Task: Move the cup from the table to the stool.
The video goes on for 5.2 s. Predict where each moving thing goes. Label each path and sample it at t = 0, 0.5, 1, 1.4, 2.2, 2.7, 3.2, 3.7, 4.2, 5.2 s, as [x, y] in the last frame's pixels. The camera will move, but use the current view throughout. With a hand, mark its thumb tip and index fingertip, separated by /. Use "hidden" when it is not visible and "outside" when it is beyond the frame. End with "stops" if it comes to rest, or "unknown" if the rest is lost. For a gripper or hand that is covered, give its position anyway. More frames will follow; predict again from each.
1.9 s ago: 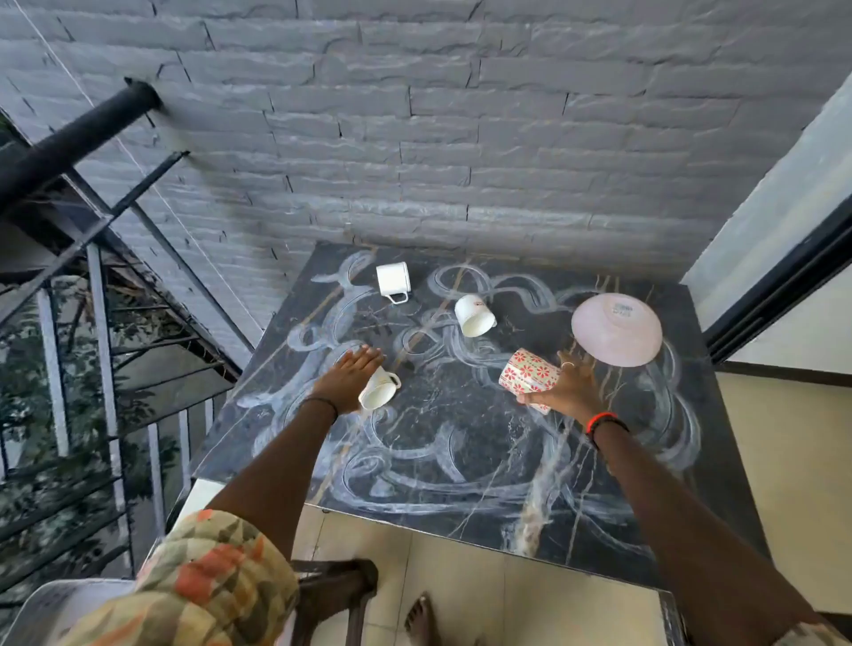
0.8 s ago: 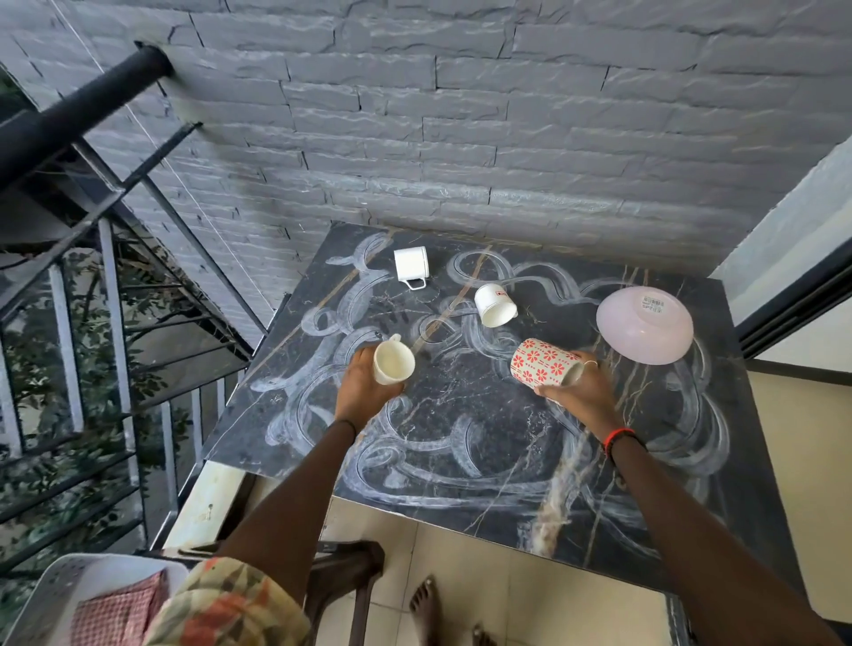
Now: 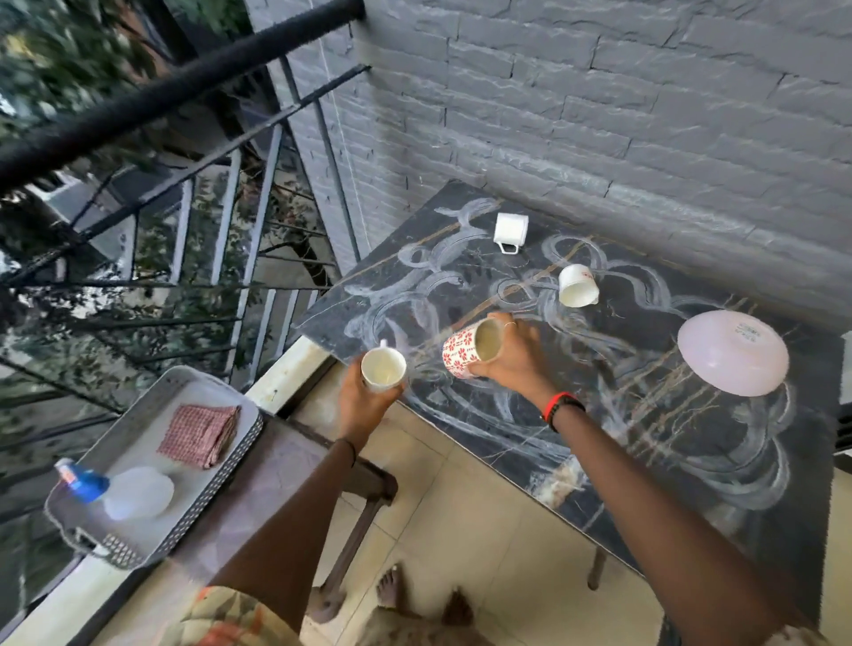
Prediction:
small white cup: [383, 369] [269, 465] [208, 553] [184, 578] [178, 565] stops
red floral mug: [471, 348] [332, 400] [257, 499] [226, 541] [228, 567] stops
left hand: [402, 388]/[372, 358] [297, 481]/[253, 455] [234, 564]/[193, 545] [213, 578]/[172, 568] [207, 568]/[171, 554] [166, 628]/[138, 619] [185, 473]/[180, 461] [384, 340]/[382, 329] [469, 257]/[467, 242] [507, 246]/[501, 214]
right hand: [462, 373]/[484, 323] [325, 430]/[343, 363] [245, 529]/[250, 465] [231, 562]/[204, 514] [237, 578]/[200, 538] [209, 588]/[202, 508] [278, 426]/[314, 398] [473, 332]/[495, 328] [555, 283]/[593, 272] [554, 291]/[590, 274]

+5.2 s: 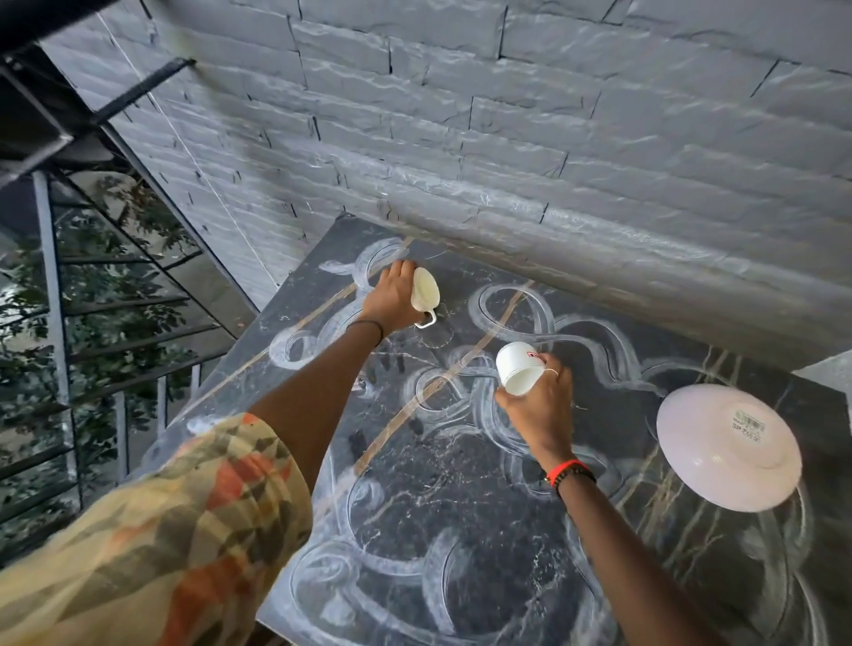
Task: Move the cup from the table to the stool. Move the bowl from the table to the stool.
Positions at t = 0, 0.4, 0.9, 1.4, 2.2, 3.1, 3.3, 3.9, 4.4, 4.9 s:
straight-sided white cup: [422, 290] [339, 339] [127, 537] outside outside outside stops
white cup with red mark: [520, 368] [462, 383] [235, 514] outside outside outside outside outside stops
left hand: [424, 320]/[411, 272] [358, 367]/[316, 326] [146, 588]/[80, 542] outside outside outside outside outside outside/[289, 617] [563, 516]/[558, 493]
right hand: [494, 392]/[540, 357] [430, 408]/[473, 365] [202, 556]/[245, 485] outside outside outside outside outside [371, 642]/[397, 600] [739, 571]/[743, 562]

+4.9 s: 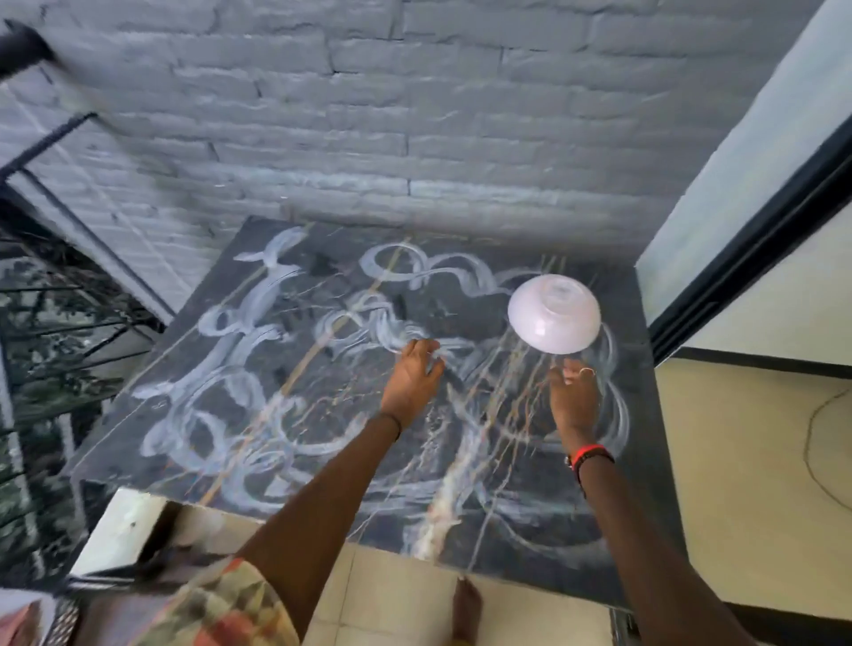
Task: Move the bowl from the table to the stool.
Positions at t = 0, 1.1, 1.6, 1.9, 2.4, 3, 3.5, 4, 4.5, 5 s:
pink bowl: [554, 313] [555, 315] [505, 312] [421, 333] [193, 471] [54, 638] [92, 613] [135, 600] [152, 594] [146, 605]
left hand: [437, 364]/[435, 355] [526, 290]/[516, 295] [471, 295]/[459, 294] [375, 329]/[372, 330] [135, 507]/[138, 499] outside outside outside/[50, 644] outside/[85, 640] outside
right hand: [555, 369]/[563, 368] [588, 289]/[599, 313] [542, 283]/[542, 306] [449, 300]/[452, 324] [230, 413]/[245, 431] [93, 556]/[112, 559] [140, 582]/[130, 573] [164, 572]/[167, 555] [182, 563]/[183, 549] [170, 577]/[175, 566]

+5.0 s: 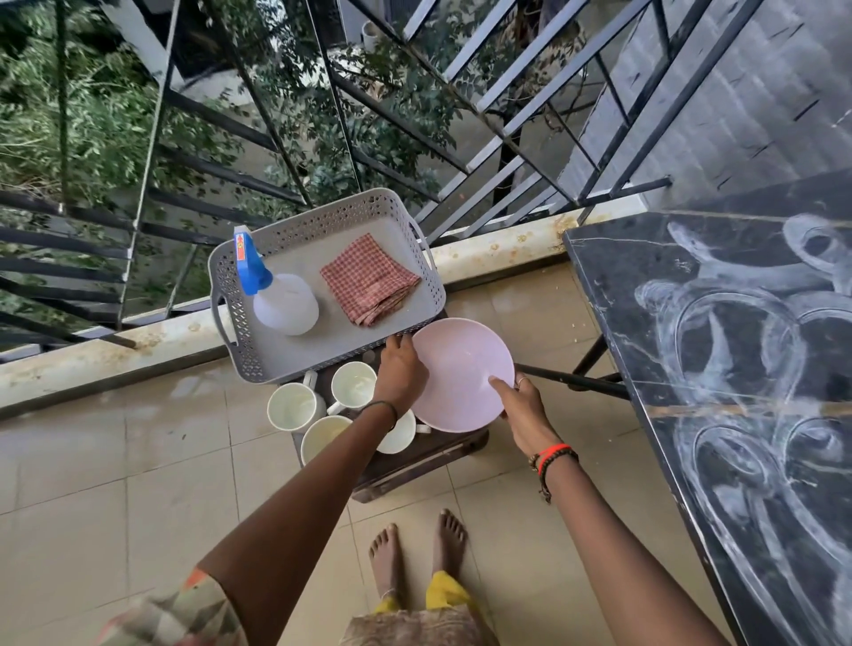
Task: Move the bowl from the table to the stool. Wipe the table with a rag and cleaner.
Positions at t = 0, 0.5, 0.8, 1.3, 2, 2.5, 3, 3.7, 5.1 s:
spray bottle with blue nozzle: [278, 297] [278, 297] [278, 297] [278, 297] [284, 296] [273, 285] [352, 212] [709, 271] outside
red checkered rag: [369, 278] [369, 278] [369, 278] [369, 278] [364, 284] [366, 272] [476, 185] outside outside
left hand: [409, 362]/[411, 341] [405, 356]/[407, 337] [337, 347]/[335, 335] [300, 305]/[236, 290] [280, 267]/[265, 247] [267, 247]/[254, 230] [371, 165]/[381, 157] [840, 230]/outside outside
right hand: [490, 379]/[492, 372] [495, 372]/[502, 370] [501, 344]/[516, 346] [415, 265]/[423, 262] [368, 290]/[399, 270] [362, 275]/[374, 265] [469, 201]/[478, 175] outside outside

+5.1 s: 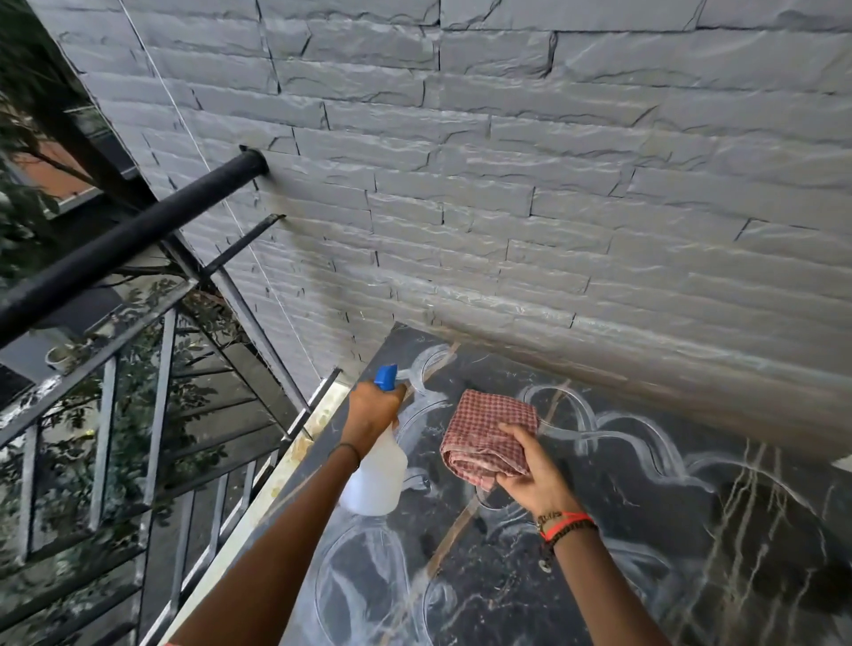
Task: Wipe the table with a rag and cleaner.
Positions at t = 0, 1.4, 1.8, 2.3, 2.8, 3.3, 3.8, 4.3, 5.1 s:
spray bottle with blue nozzle: [375, 457] [369, 485] [341, 501] [331, 469] [330, 458] [330, 453] [343, 447] [360, 419] [327, 449]
red checkered rag: [489, 437] [512, 466] [494, 480] [449, 405] [436, 378] [441, 401] [413, 421] [469, 413] [470, 419]
left hand: [402, 384]/[391, 399] [393, 398]/[387, 422] [366, 414]/[362, 440] [360, 394]/[354, 412] [356, 385]/[349, 405] [354, 382]/[346, 399] [368, 377]/[360, 394] [383, 357]/[371, 365] [359, 370]/[339, 402]
right hand: [500, 426]/[493, 431] [516, 456]/[515, 451] [500, 471]/[497, 471] [453, 402]/[463, 397] [406, 387]/[433, 361] [425, 420]/[437, 384] [403, 447]/[411, 407] [448, 430]/[464, 395] [448, 430]/[464, 397]

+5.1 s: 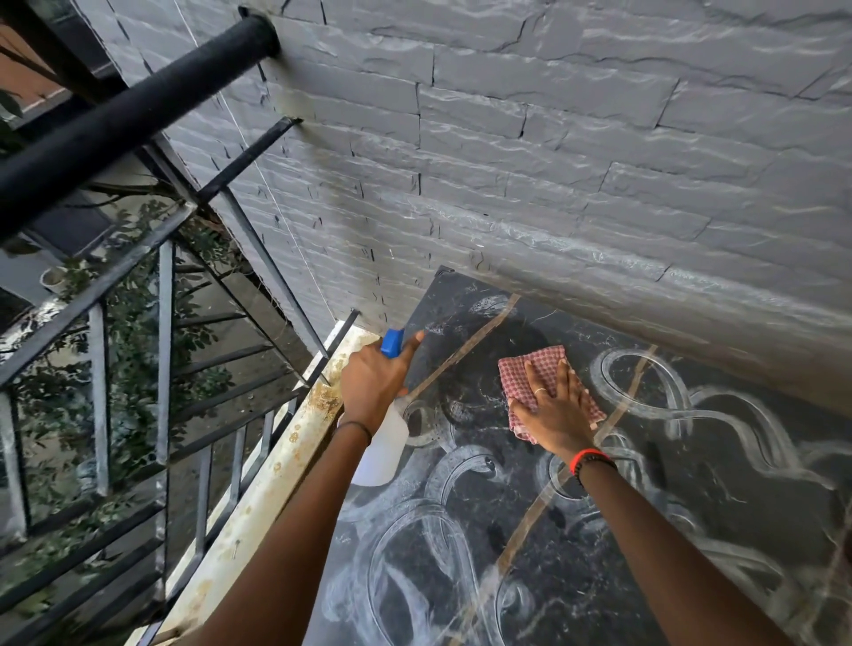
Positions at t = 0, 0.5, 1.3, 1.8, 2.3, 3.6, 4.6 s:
spray bottle with blue nozzle: [381, 429] [378, 436] [362, 418] [374, 402] [366, 411] [377, 576] [332, 643]
red checkered rag: [546, 392] [517, 323] [494, 306] [483, 368] [447, 292] [553, 408] [512, 399]
left hand: [418, 331]/[392, 369] [410, 338]/[394, 363] [392, 324]/[382, 349] [412, 309]/[394, 339] [400, 317]/[383, 346] [422, 450]/[399, 484] [361, 497]/[348, 529]
right hand: [513, 400]/[531, 361] [479, 326]/[499, 300] [462, 313]/[475, 286] [461, 382]/[469, 345] [421, 303]/[429, 278] [523, 417]/[538, 381] [478, 409]/[492, 373]

